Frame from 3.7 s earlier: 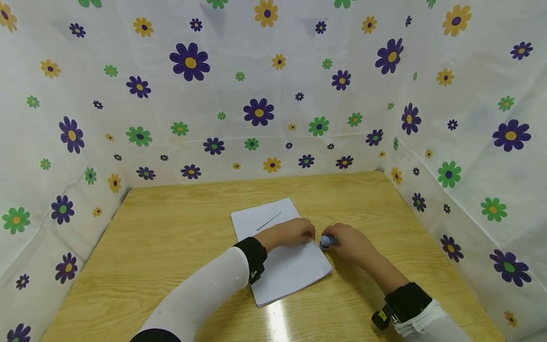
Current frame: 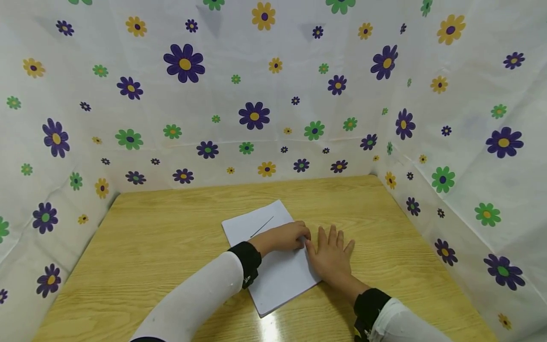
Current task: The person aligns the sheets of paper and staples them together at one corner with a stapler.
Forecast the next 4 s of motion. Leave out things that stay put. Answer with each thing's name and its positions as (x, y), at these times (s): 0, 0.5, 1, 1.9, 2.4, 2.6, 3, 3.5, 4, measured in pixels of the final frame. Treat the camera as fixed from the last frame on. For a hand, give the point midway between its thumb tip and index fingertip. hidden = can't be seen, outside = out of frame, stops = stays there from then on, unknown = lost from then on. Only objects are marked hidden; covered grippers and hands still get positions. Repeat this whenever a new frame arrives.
small light blue stapler: hidden hidden hidden hidden (324, 268) (330, 267) (337, 249) (325, 245) (321, 245)
left hand: (296, 238) (297, 239) (297, 239) (295, 239) (296, 239) (296, 239) (295, 243) (292, 255) (292, 258)
right hand: (303, 230) (302, 230) (301, 232) (307, 231) (309, 259) (316, 263) (322, 247) (313, 240) (308, 240)

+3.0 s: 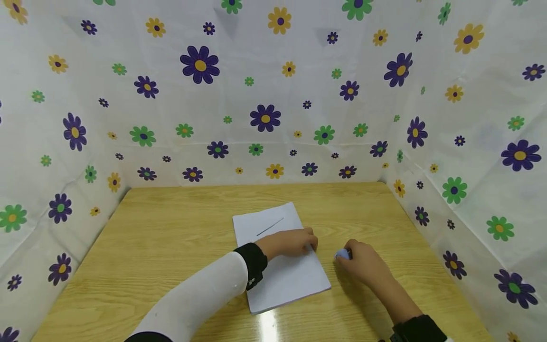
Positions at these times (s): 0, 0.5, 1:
small light blue stapler: (343, 255) (331, 250) (327, 250)
left hand: (301, 246) (297, 258) (297, 261)
right hand: (328, 252) (318, 244) (314, 244)

